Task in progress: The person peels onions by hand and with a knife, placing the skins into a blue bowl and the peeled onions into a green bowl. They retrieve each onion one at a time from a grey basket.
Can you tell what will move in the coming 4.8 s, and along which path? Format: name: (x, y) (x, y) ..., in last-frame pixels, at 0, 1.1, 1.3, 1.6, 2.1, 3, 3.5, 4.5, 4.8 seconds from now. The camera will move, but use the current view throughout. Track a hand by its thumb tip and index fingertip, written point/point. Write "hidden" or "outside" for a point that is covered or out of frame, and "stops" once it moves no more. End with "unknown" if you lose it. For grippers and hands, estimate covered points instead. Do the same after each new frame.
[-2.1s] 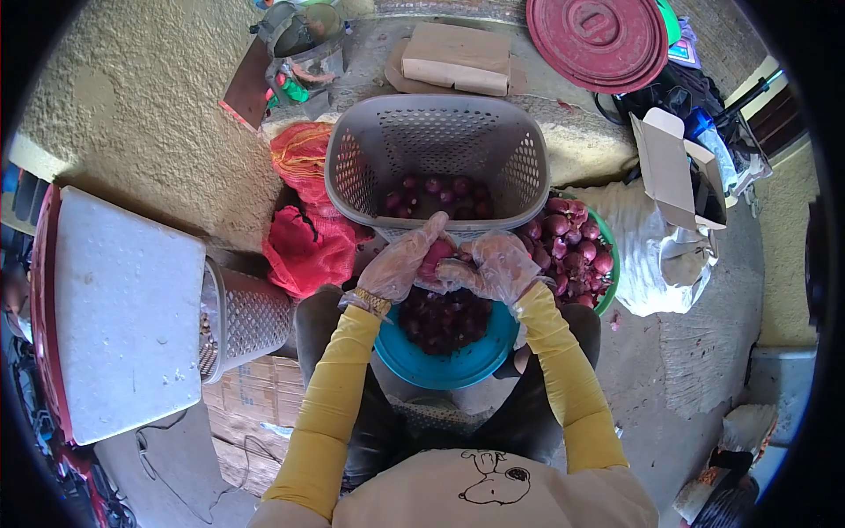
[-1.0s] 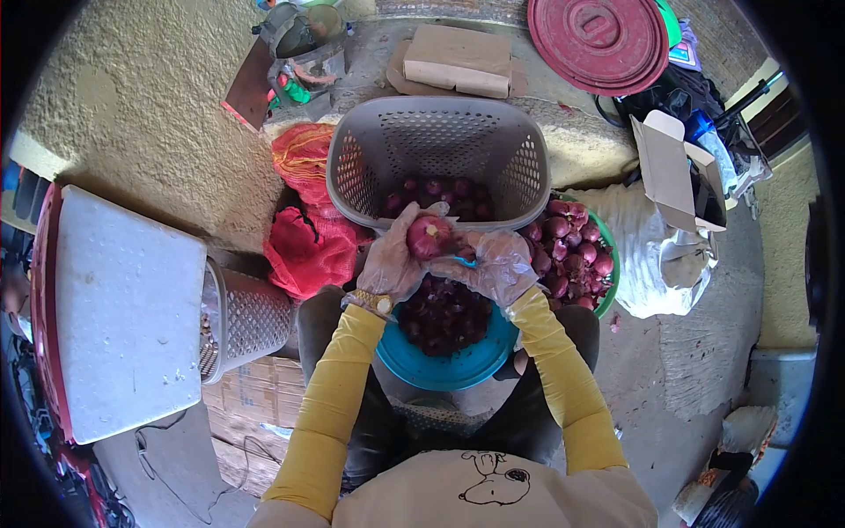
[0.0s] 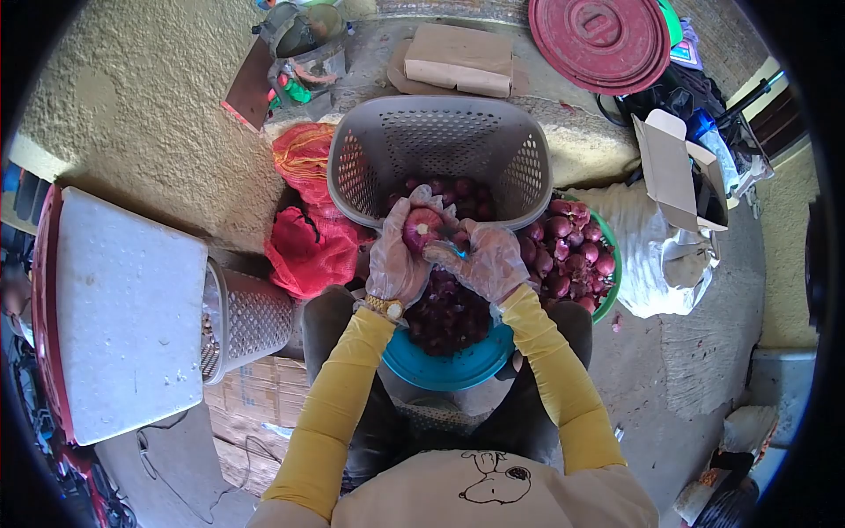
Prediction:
red onion: (422, 230) (423, 230) (424, 228) (435, 218) (438, 227) (441, 225) stops
small knife with blue handle: (458, 251) (459, 249) (459, 249) (464, 249) (472, 248) (476, 246) hidden hidden hidden
left hand: (399, 201)/(423, 191) (402, 202)/(426, 193) (404, 202)/(429, 190) (411, 202)/(437, 189) (417, 204)/(441, 195) (421, 208)/(439, 196) (424, 211)/(444, 198) stops
right hand: (426, 256)/(452, 228) (425, 255)/(458, 232) (425, 257)/(461, 232) (439, 248)/(478, 229) (440, 257)/(476, 235) (443, 250)/(477, 233) (448, 246)/(471, 229) (452, 241)/(466, 232) (443, 255)/(463, 234)

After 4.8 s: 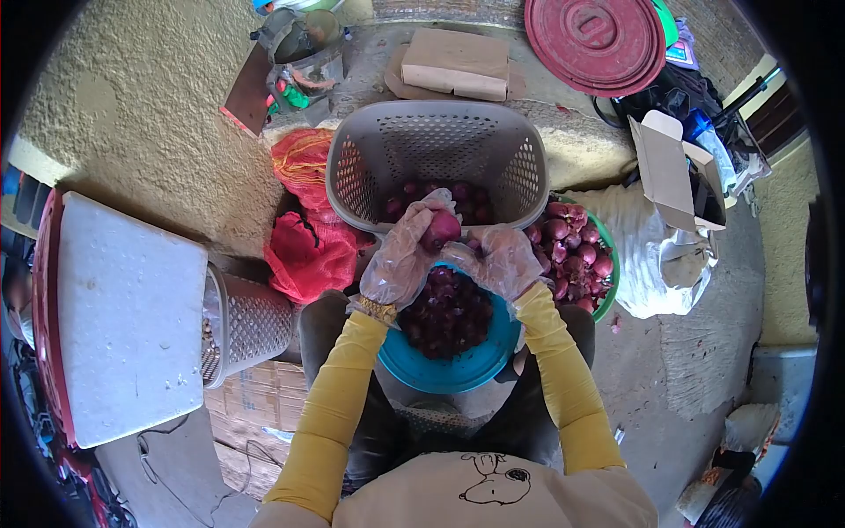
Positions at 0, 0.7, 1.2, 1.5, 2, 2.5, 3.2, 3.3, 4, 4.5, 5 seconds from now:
right hand: (441, 259)/(460, 238) (448, 254)/(469, 235) (446, 255)/(477, 236) (443, 257)/(472, 233) (448, 251)/(469, 237) (443, 258)/(454, 243) (449, 244)/(462, 229) (453, 242)/(460, 241) (445, 250)/(471, 239) (451, 242)/(474, 231) (450, 243)/(458, 249)

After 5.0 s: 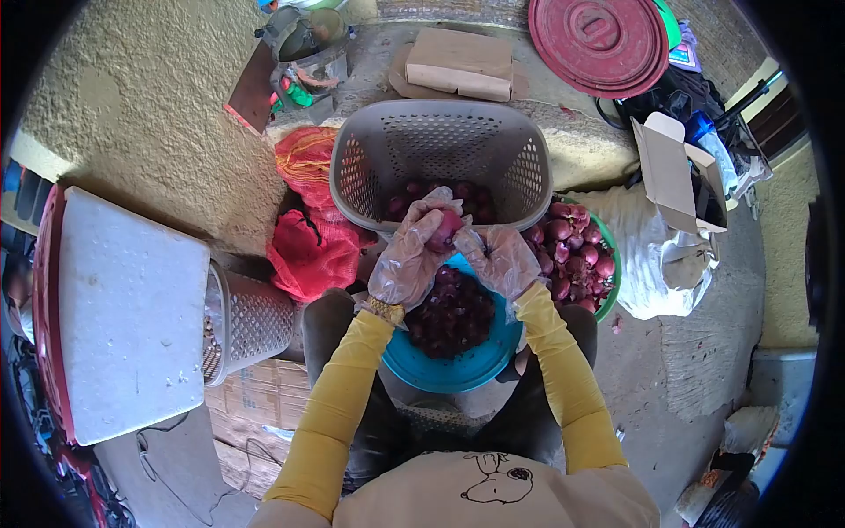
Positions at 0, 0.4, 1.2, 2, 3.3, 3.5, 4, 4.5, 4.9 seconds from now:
red onion: (445, 230) (442, 230) (440, 229) (447, 233) (445, 233) (439, 229) (426, 220) (420, 230) (443, 236)
left hand: (428, 215)/(443, 199) (426, 211)/(442, 199) (423, 210)/(438, 196) (431, 214)/(451, 201) (431, 217)/(448, 203) (423, 212)/(439, 196) (397, 200)/(426, 190) (400, 207)/(419, 194) (430, 217)/(446, 210)
right hand: (454, 242)/(462, 248) (452, 248)/(479, 229) (447, 255)/(458, 247) (457, 238)/(474, 236) (454, 245)/(456, 239) (444, 261)/(457, 255) (436, 300)/(466, 286) (437, 285)/(462, 258) (441, 266)/(467, 243)

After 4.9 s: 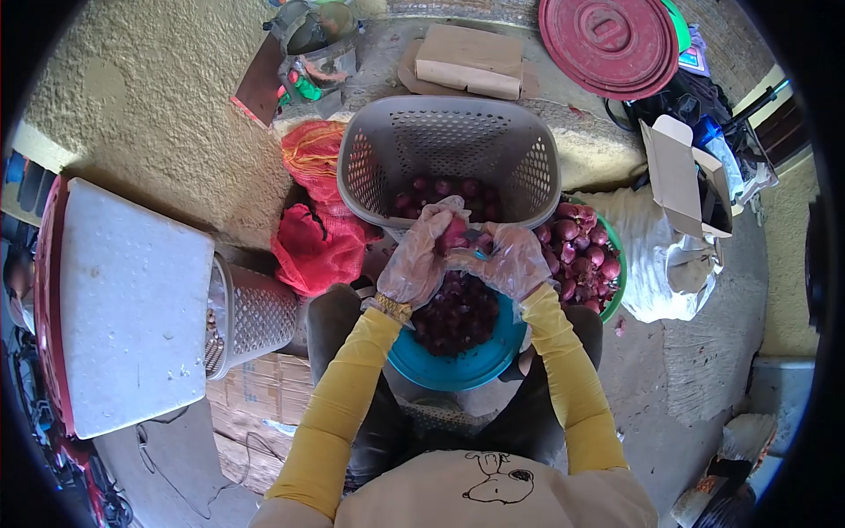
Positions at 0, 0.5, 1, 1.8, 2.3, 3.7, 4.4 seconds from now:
red onion: (452, 234) (453, 232) (448, 232) (449, 231) (450, 232) (446, 226) (435, 224)
small knife with blue handle: (477, 252) (480, 253) (483, 253) (482, 253) (481, 254) (481, 253) (465, 275)
left hand: (439, 214)/(455, 207) (437, 211)/(452, 202) (433, 209)/(452, 202) (432, 211)/(448, 204) (440, 211)/(452, 201) (423, 205)/(446, 194) (417, 206)/(431, 196)
right hand: (449, 264)/(475, 241) (451, 256)/(463, 242) (451, 258)/(474, 230) (452, 258)/(458, 241) (448, 263)/(472, 226) (449, 260)/(473, 232) (444, 295)/(467, 272)

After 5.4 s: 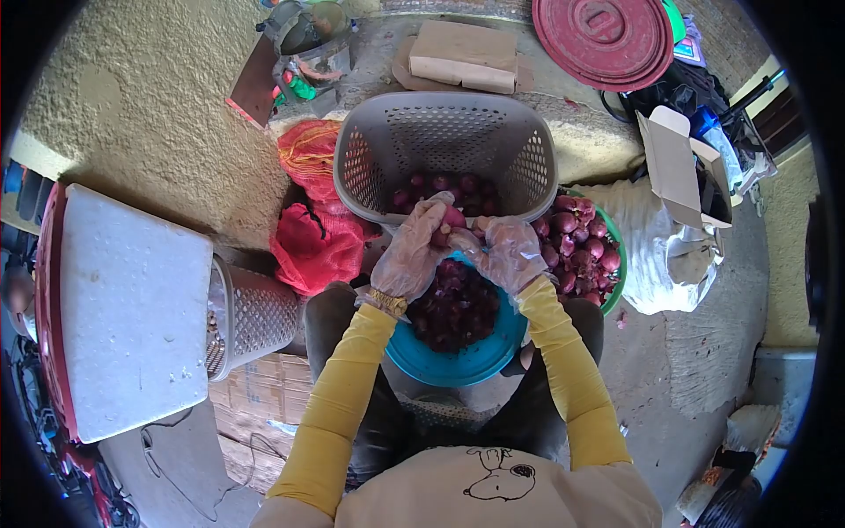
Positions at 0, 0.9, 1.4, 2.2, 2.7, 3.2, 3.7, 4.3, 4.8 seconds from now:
red onion: (449, 224) (425, 220) (444, 231) (431, 224) (445, 230) (445, 229) (437, 226) (429, 223) (447, 231)
left hand: (436, 212)/(451, 200) (406, 198)/(426, 190) (441, 220)/(448, 207) (425, 210)/(437, 199) (429, 209)/(448, 206) (434, 210)/(449, 203) (427, 210)/(439, 198) (415, 200)/(434, 201) (459, 250)/(456, 209)
right hand: (450, 243)/(474, 231) (442, 293)/(469, 266) (443, 260)/(466, 229) (445, 286)/(476, 273) (442, 264)/(466, 228) (447, 253)/(467, 230) (442, 276)/(469, 263) (446, 287)/(475, 272) (446, 261)/(470, 227)

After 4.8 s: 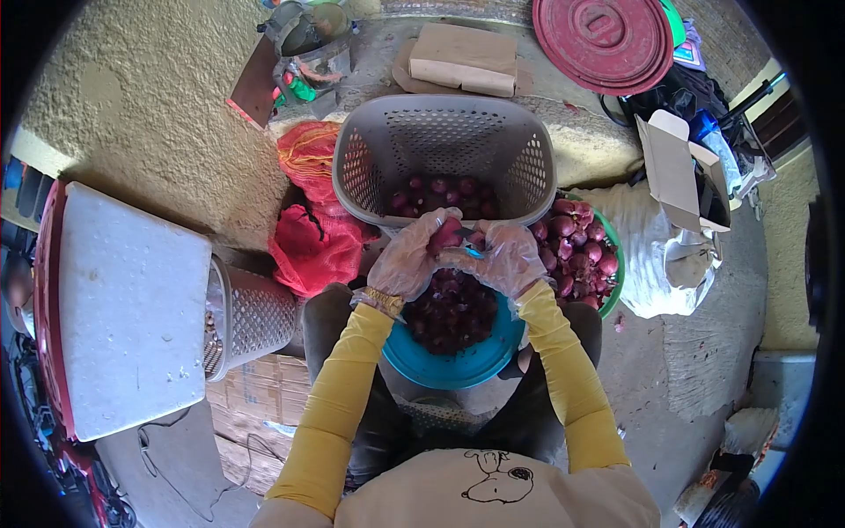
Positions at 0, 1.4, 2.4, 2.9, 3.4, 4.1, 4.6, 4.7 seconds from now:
red onion: (445, 234) (444, 234) (442, 230) (447, 230) (435, 224) (445, 230) (421, 220) (424, 227)
left hand: (457, 253)/(454, 212) (450, 234)/(451, 212) (428, 212)/(448, 204) (443, 225)/(447, 209) (421, 207)/(436, 201) (435, 218)/(448, 216) (398, 199)/(426, 203) (398, 201)/(426, 203)
right hand: (443, 264)/(468, 230) (447, 263)/(473, 231) (439, 276)/(457, 239) (444, 258)/(466, 228) (443, 283)/(455, 261) (446, 253)/(464, 231) (440, 294)/(466, 280) (442, 293)/(468, 277)

